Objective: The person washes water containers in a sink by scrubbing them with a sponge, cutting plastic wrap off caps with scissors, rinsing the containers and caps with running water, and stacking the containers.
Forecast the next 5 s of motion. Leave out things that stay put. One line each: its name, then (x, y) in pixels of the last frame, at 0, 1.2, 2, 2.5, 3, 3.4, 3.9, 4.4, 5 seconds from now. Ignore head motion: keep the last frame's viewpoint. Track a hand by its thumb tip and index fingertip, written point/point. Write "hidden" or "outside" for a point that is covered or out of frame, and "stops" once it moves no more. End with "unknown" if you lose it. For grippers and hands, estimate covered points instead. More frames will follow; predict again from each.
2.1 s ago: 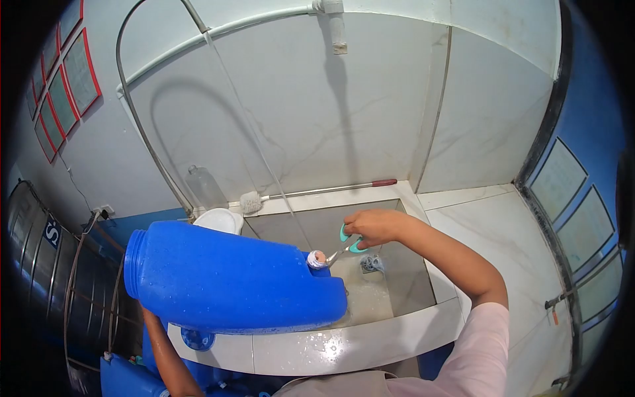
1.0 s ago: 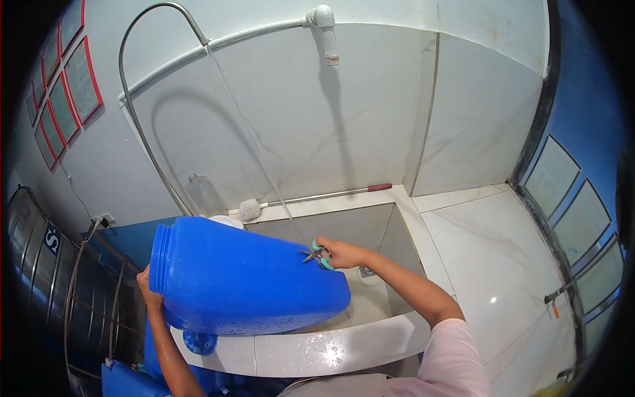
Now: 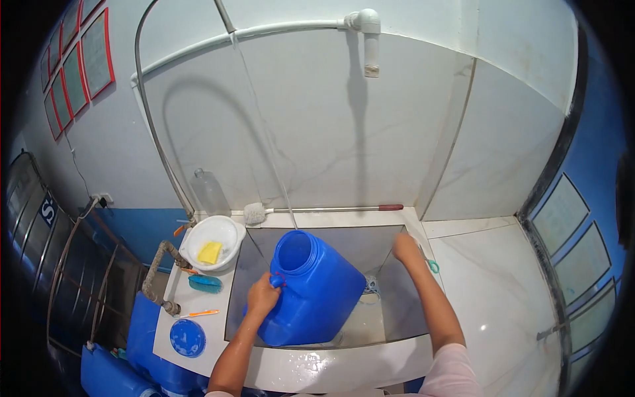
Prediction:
blue plastic water jerrycan: (313, 293) (316, 277) (303, 297) (258, 245) (220, 243) (202, 246) (220, 253) (290, 265) (338, 245)
left hand: (278, 289)/(271, 278) (312, 246)/(306, 234) (284, 268)/(291, 278) (239, 302)/(252, 305) (167, 319)/(187, 313) (151, 324)/(169, 316) (164, 327)/(181, 319) (163, 281)/(169, 233) (276, 217)/(276, 184)
right hand: (394, 244)/(395, 244) (286, 221)/(283, 222) (295, 271)/(284, 250) (236, 189)/(241, 160) (244, 153)/(261, 146) (233, 159)/(252, 155) (234, 166)/(250, 161) (358, 249)/(348, 245) (386, 255)/(379, 251)

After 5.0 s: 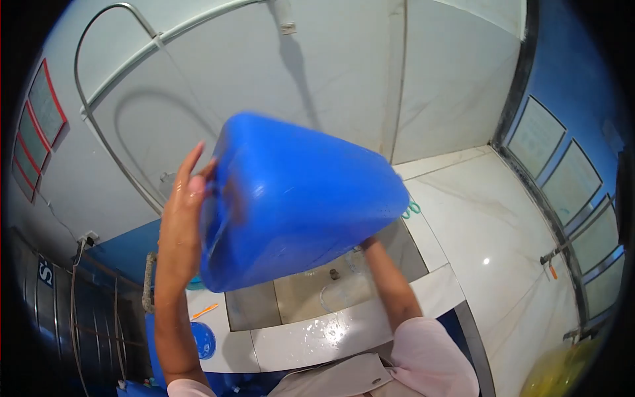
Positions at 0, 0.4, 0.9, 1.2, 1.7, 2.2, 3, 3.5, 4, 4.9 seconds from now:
blue plastic water jerrycan: (298, 203) (297, 257) (285, 260) (284, 253) (286, 245) (288, 264) (194, 253) (176, 245) (185, 239) (194, 241)
left hand: (206, 183)/(208, 157) (274, 242)/(260, 232) (265, 258)/(259, 257) (261, 248)/(255, 244) (271, 217)/(264, 210) (265, 252)/(268, 248) (183, 329)/(197, 321) (161, 333)/(178, 322) (167, 329)/(181, 316) (174, 331)/(185, 319)
right hand: (358, 205)/(350, 203) (296, 221)/(296, 196) (256, 198)/(255, 201) (254, 197)/(252, 202) (248, 189)/(247, 194) (270, 240)/(259, 224) (191, 157)/(202, 143) (187, 143)/(200, 134) (185, 142)/(200, 135) (193, 148)/(207, 141)

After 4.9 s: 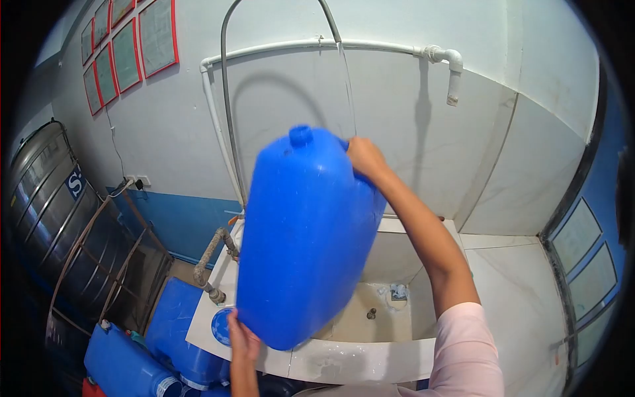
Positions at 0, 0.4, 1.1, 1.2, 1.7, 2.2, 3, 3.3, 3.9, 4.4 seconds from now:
blue plastic water jerrycan: (306, 238) (357, 246) (423, 237) (426, 239) (428, 242) (424, 243) (407, 246) (392, 249) (390, 250) (413, 219)
orange valve lever: hidden hidden (241, 261) (241, 262) (230, 244) (230, 246) (231, 247) (231, 246) (242, 261) (244, 260)
left hand: (229, 311)/(245, 304) (258, 267)/(253, 245) (242, 254)/(241, 253) (241, 252)/(241, 250) (227, 245)/(229, 242) (235, 247)/(224, 238) (238, 248)/(227, 240) (238, 247)/(228, 240) (249, 260)/(245, 253) (304, 241)/(299, 228)
right hand: (340, 158)/(349, 157) (406, 226)/(403, 220) (407, 276)/(397, 270) (408, 276)/(398, 270) (411, 277)/(400, 271) (411, 278)/(400, 271) (404, 278)/(395, 271) (405, 280)/(395, 273) (408, 277)/(394, 270) (411, 268)/(399, 263)

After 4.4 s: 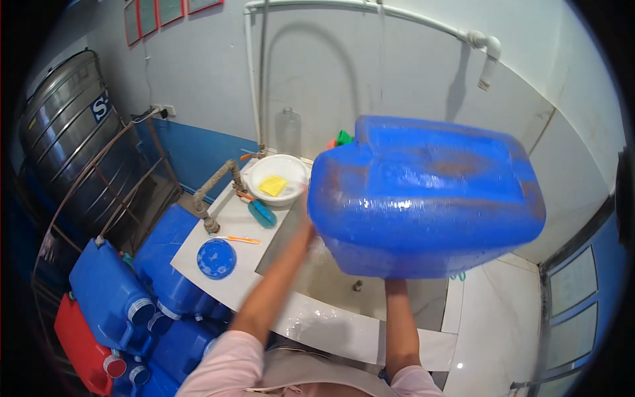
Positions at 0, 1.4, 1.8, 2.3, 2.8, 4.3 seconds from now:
blue plastic water jerrycan: (422, 198) (385, 287) stops
large round blue lid: (216, 258) (211, 263) (299, 213) (353, 228) (351, 212) (358, 198)
left hand: (307, 185)/(305, 173) (225, 268)/(209, 232) (289, 189)/(311, 193) (351, 197)/(352, 201) (364, 186)/(363, 192) (234, 259)/(232, 252)
right hand: (407, 247)/(396, 238) (419, 297)/(421, 287) (377, 186)/(375, 187) (360, 173)/(357, 178) (363, 171)/(360, 175) (361, 213)/(355, 207)

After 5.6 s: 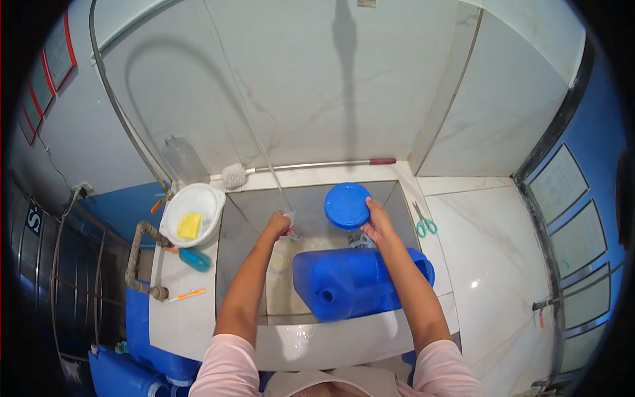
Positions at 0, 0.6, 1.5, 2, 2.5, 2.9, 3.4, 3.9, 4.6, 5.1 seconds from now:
blue plastic water jerrycan: (357, 282) (360, 284) (367, 277) (347, 262) (340, 256) (339, 257) (331, 254) (300, 257) (310, 241) (311, 240)
large round blue lid: (348, 205) (355, 218) (422, 243) (386, 241) (372, 230) (370, 230) (356, 228) (265, 217) (314, 202) (318, 210)
small white screw cap: (289, 228) (328, 296) (325, 288) (287, 269) (277, 264) (276, 265) (265, 268) (252, 248) (238, 223) (243, 206)
left hand: (288, 220)/(293, 218) (334, 296)/(319, 289) (374, 287)/(371, 279) (343, 266)/(338, 258) (337, 261)/(329, 251) (331, 256)/(322, 245) (317, 253)/(306, 245) (264, 260)/(251, 252) (285, 215)/(282, 201) (288, 212)/(289, 198)
right hand: (368, 197)/(361, 199) (377, 214)/(376, 211) (446, 236)/(438, 226) (368, 257)/(374, 227) (356, 244)/(358, 217) (352, 236)/(357, 211) (342, 224)/(351, 207) (268, 174)/(266, 180) stops

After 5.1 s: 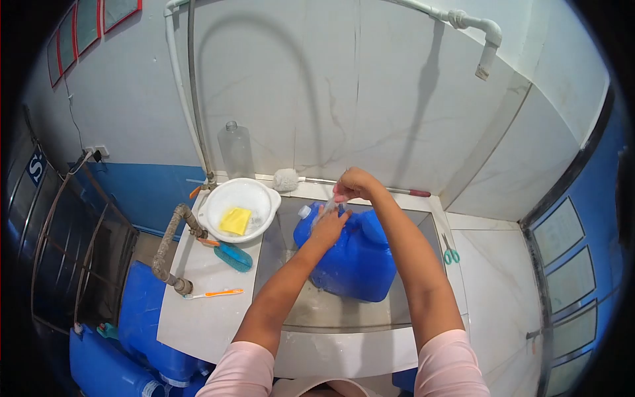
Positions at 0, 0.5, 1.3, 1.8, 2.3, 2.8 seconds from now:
blue plastic water jerrycan: (347, 255) (347, 265) (364, 345) hidden hidden hidden
large round blue lid: (375, 227) (373, 226) (408, 278) hidden hidden hidden
small white screw cap: (305, 211) (293, 252) (263, 371) hidden hidden hidden
left hand: (346, 225)/(349, 212) (340, 257)/(337, 242) (327, 343)/(313, 330) unknown
right hand: (339, 187)/(335, 190) (345, 201)/(346, 202) (454, 306)/(462, 259) unknown

